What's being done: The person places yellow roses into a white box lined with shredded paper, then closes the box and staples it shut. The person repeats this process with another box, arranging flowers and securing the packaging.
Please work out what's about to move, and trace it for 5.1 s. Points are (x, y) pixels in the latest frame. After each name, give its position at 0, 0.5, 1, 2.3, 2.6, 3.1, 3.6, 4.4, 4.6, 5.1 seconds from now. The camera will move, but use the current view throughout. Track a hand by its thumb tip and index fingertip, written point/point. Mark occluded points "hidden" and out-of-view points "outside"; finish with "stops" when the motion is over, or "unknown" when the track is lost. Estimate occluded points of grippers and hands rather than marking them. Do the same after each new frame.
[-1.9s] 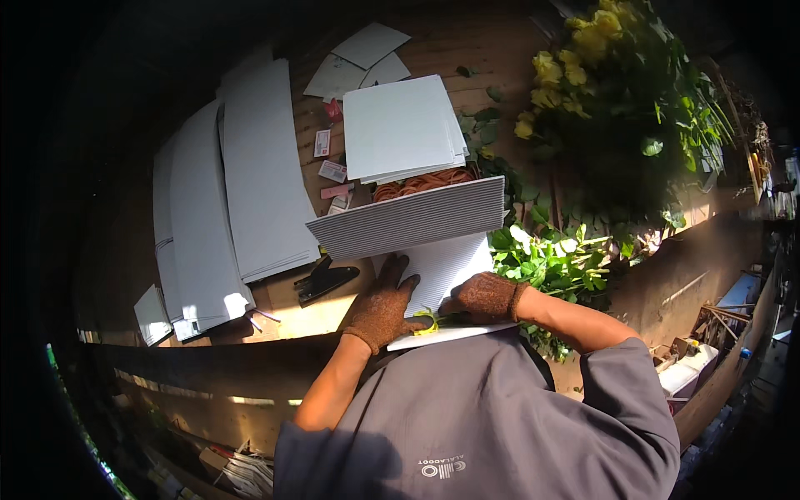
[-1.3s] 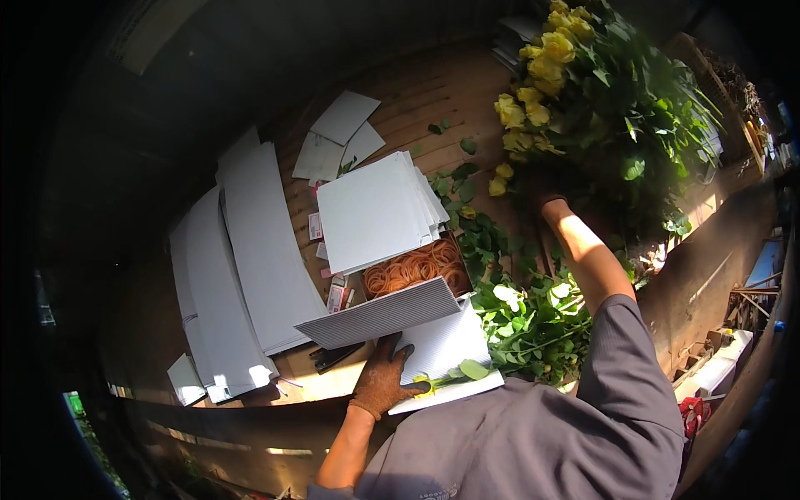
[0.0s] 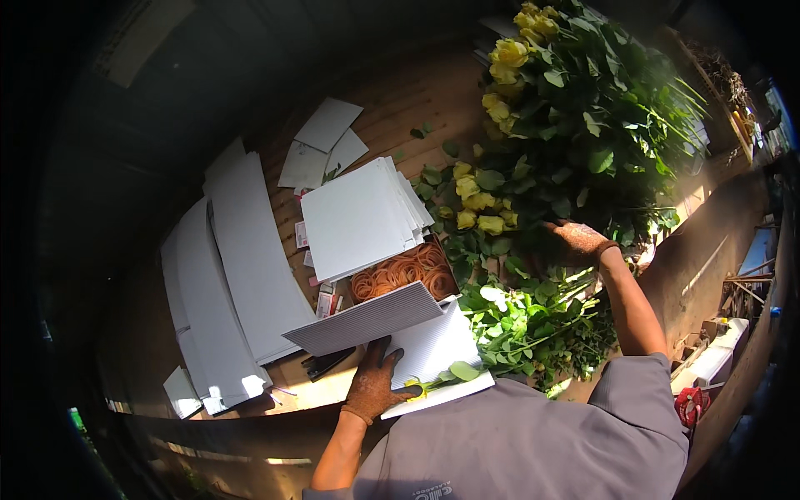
white corrugated cardboard wrapper: (406, 337) (404, 327) (405, 322) (393, 320) (396, 318) (393, 318) (391, 325) (401, 318) (405, 320) (395, 320)
yellow rose: hidden hidden (613, 252) (407, 380) stops
yellow rose: hidden hidden hidden (490, 221) (490, 221) (502, 242) (641, 192) (409, 370) (405, 355) (403, 360)
left hand: (418, 392)/(399, 353) (417, 389)/(398, 349) (419, 386)/(400, 348) (416, 388)/(410, 362) (414, 376)/(411, 361) (412, 375)/(408, 360) (411, 377)/(407, 361) (416, 377)/(407, 347) (418, 373)/(379, 333) (412, 382)/(402, 351)
right hand: (558, 257)/(542, 225) (496, 194)/(488, 177) (612, 240)/(618, 209) (530, 222)/(519, 206) (532, 228)/(528, 211) (525, 245)/(524, 233) (637, 218)/(644, 195) (448, 366)/(437, 357) (429, 357)/(428, 349) (496, 264)/(504, 260)

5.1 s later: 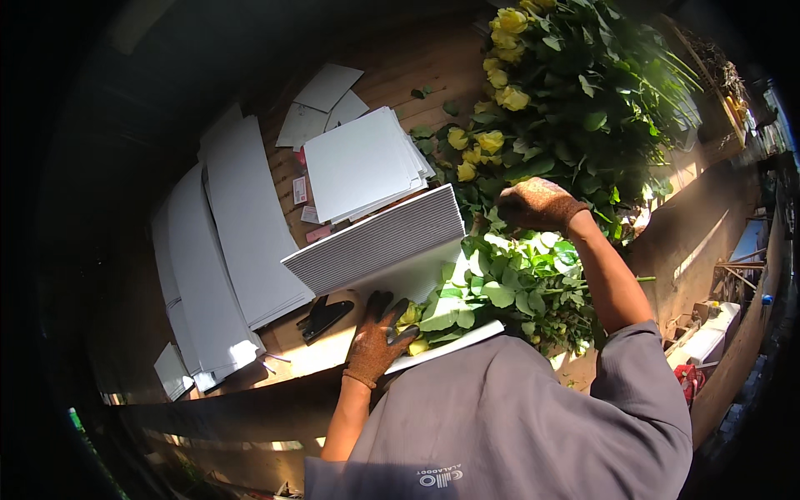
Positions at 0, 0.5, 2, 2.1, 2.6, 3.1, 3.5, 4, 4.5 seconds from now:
white corrugated cardboard wrapper: (400, 269) (405, 267) (418, 252) (422, 254) (436, 239) (434, 231) (437, 237) (411, 263) (421, 303)
yellow rose: hidden (543, 181) (401, 299) (401, 299) (401, 299) hidden hidden hidden hidden
yellow rose: hidden hidden (516, 90) (510, 189) (391, 281) (397, 272) (389, 278) hidden hidden
left hand: (417, 335)/(406, 302) (415, 315)/(402, 301) (421, 311)/(391, 294) (420, 312)/(399, 290) (421, 322)/(409, 299) (418, 315)/(406, 292) (420, 313)/(401, 288) (417, 307)/(392, 278) (374, 316)/(356, 297)
right hand: (504, 213)/(512, 210) (570, 193)/(559, 175) (533, 187)/(523, 154) (522, 233)/(500, 207) (469, 285)/(447, 270) (434, 280)/(419, 266) (415, 277)/(403, 265) (423, 239)/(417, 214) (439, 335)/(407, 292)

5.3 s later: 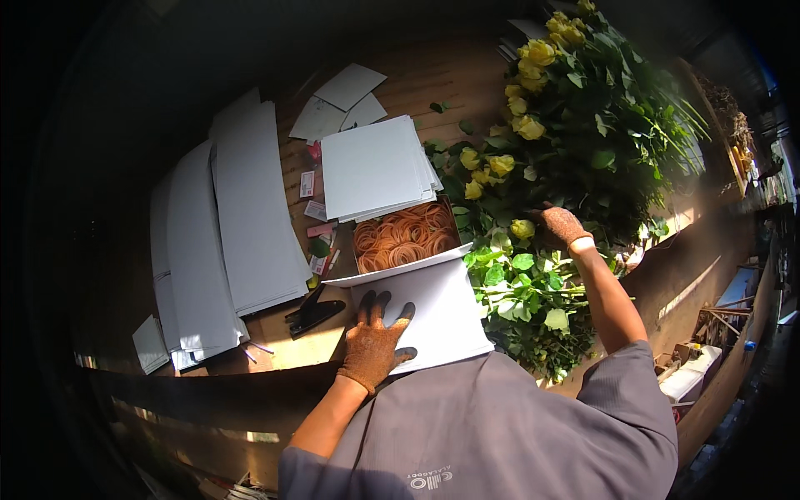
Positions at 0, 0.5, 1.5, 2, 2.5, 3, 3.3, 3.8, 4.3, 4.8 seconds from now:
white corrugated cardboard wrapper: (419, 310) (422, 310) (419, 308) (415, 306) (410, 302) (412, 304) (418, 303) (419, 297) stops
yellow rose: (522, 230) (405, 359) stops
yellow rose: hidden hidden (492, 195) (443, 299) (406, 340) stops
yellow rose: hidden hidden hidden hidden (500, 170) (518, 162) (564, 215) (400, 317) (438, 321) (402, 317)
left hand: (409, 355)/(410, 312) (394, 338)/(412, 305) (414, 359)/(407, 339) (419, 356)/(403, 318) (415, 358)/(406, 324) (405, 346)/(399, 325) (410, 345)/(401, 327) (417, 339)/(374, 299) (418, 337)/(376, 294) (415, 341)/(387, 295)
right hand: (541, 228)/(534, 216) (437, 354)/(427, 346) (513, 209)/(506, 193) (498, 296)/(474, 283) (436, 349)/(425, 335) (539, 171)/(536, 165) (583, 224)/(575, 203) (432, 321)/(425, 308) (464, 320)/(440, 296) (428, 323)/(423, 312)

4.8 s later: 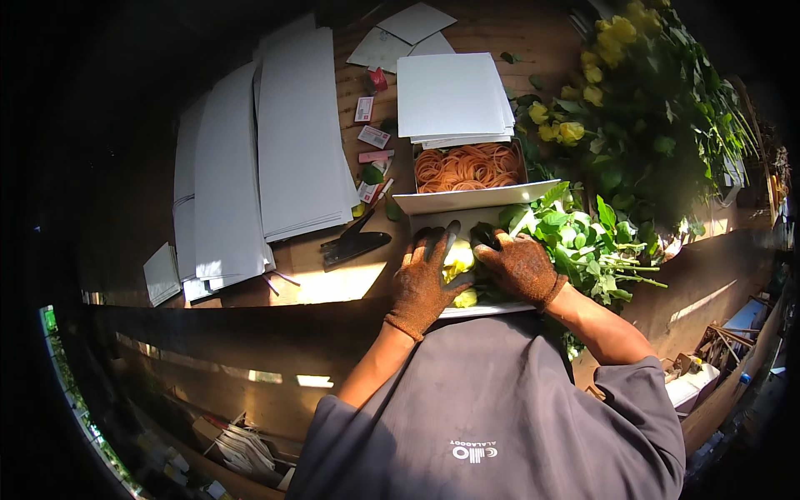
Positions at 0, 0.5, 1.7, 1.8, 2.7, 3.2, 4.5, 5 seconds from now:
white square paper sheet: (450, 95) (450, 95) (450, 95) (450, 95) (450, 95) (450, 95) (448, 94) (561, 245)
yellow rose: (570, 132) (572, 132) (451, 234) stops
yellow rose: hidden hidden hidden hidden (605, 119) (498, 219) (447, 223) (447, 223)
left hand: (464, 285)/(444, 231) (455, 289)/(449, 250) (465, 262)/(422, 223) (461, 266)/(433, 227) (461, 266)/(441, 232) (475, 262)/(458, 231) (473, 259)/(445, 217) (477, 258)/(449, 210)
right hand: (484, 267)/(480, 255) (600, 142)/(597, 130) (483, 245)/(473, 232) (481, 244)/(474, 235) (629, 132)/(628, 106) (533, 228)/(517, 205) (498, 134)/(479, 88) (604, 198)/(594, 148)

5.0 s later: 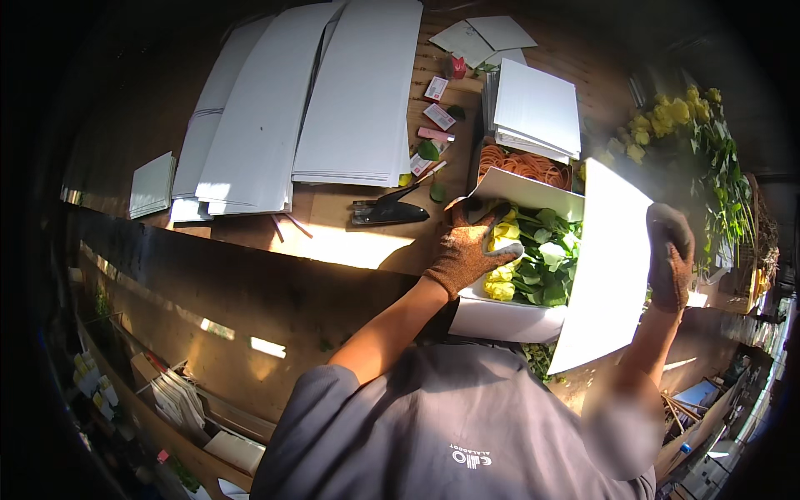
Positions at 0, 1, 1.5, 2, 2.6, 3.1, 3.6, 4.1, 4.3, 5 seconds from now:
white corrugated cardboard wrapper: (519, 250) (504, 288) (499, 280) (515, 276) (508, 274) (522, 236) (514, 248) (517, 260) (519, 258) (518, 248)
black stapler: (388, 211) (388, 211) (388, 211) (388, 211) (388, 211) (388, 211) (388, 211) (398, 220) (437, 215) (425, 222)
white square paper sheet: (609, 262) (511, 216) (510, 210) (504, 221) (501, 217) hidden hidden hidden hidden hidden
left hand: (514, 259)/(501, 207) (512, 280)/(527, 231) (505, 277)/(521, 226) (518, 254)/(520, 238) (459, 285)/(443, 236) (481, 251)/(461, 241) (445, 237)/(444, 233) (380, 241)/(380, 205) (435, 237)/(445, 194) (409, 242)/(423, 221)
right hand: (656, 233)/(657, 194) (541, 186)/(545, 159) (527, 180)/(523, 169) (523, 225)/(521, 217) (515, 274)/(512, 242) (521, 240)/(522, 219) (529, 243)/(517, 232) (510, 281)/(514, 246) (511, 274)/(510, 240) (498, 253)/(502, 234)

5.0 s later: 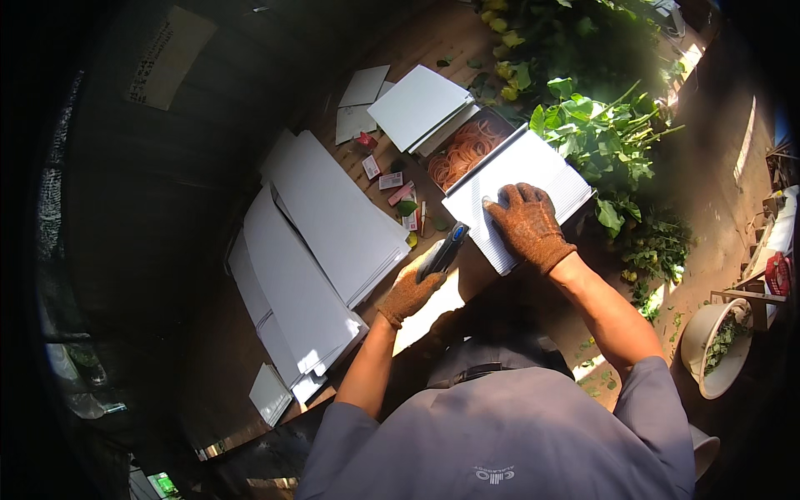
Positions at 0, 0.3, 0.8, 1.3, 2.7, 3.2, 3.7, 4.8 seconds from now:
black stapler: (444, 252) (447, 228) (463, 314) (470, 299) (434, 226) (466, 319) (561, 147) (571, 120)
left hand: (443, 276)/(442, 253) (447, 251)/(436, 244) (442, 342)/(449, 303) (457, 209)/(454, 195) (442, 200)/(447, 190) (461, 221)/(459, 198) (525, 235)/(508, 180) (551, 219)/(530, 178)
right hand: (500, 218)/(489, 204) (494, 216)/(485, 205) (440, 320)/(435, 317) (472, 296)/(466, 282) (426, 219)/(416, 223) (465, 344)/(465, 323) (594, 144)/(584, 132) (586, 129)/(571, 118)

